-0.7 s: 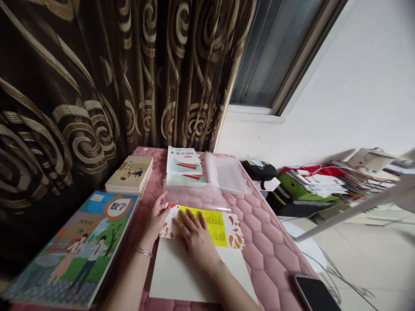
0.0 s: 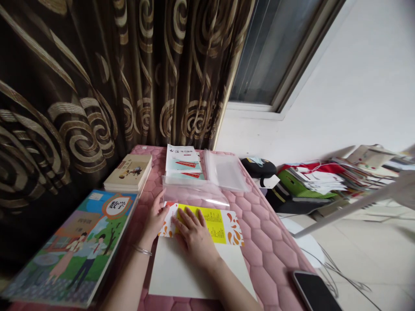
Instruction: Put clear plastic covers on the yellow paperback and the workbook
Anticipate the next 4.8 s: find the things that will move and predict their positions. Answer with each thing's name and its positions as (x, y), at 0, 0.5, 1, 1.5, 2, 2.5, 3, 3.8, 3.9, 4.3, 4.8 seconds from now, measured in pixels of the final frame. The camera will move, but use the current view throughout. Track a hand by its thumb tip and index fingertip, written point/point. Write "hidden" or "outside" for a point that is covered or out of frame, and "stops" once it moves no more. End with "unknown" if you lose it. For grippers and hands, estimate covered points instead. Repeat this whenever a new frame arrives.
right hand: (178, 234)/(172, 217) (178, 235)/(172, 217) (178, 235)/(173, 217) (180, 230)/(174, 216) (218, 207)/(224, 195) (222, 205)/(229, 192) (225, 206)/(229, 192) (225, 207)/(229, 193) (225, 207)/(230, 192) stops

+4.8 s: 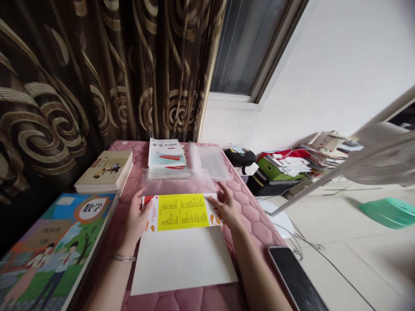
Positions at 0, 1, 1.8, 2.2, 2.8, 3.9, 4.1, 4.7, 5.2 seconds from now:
left hand: (153, 199)/(146, 189) (154, 199)/(146, 189) (154, 201)/(148, 191) (155, 201)/(148, 193) (153, 203)/(148, 201) stops
right hand: (209, 197)/(214, 182) (211, 197)/(212, 185) (207, 200)/(214, 196) (207, 199)/(214, 198) (208, 200)/(214, 201) stops

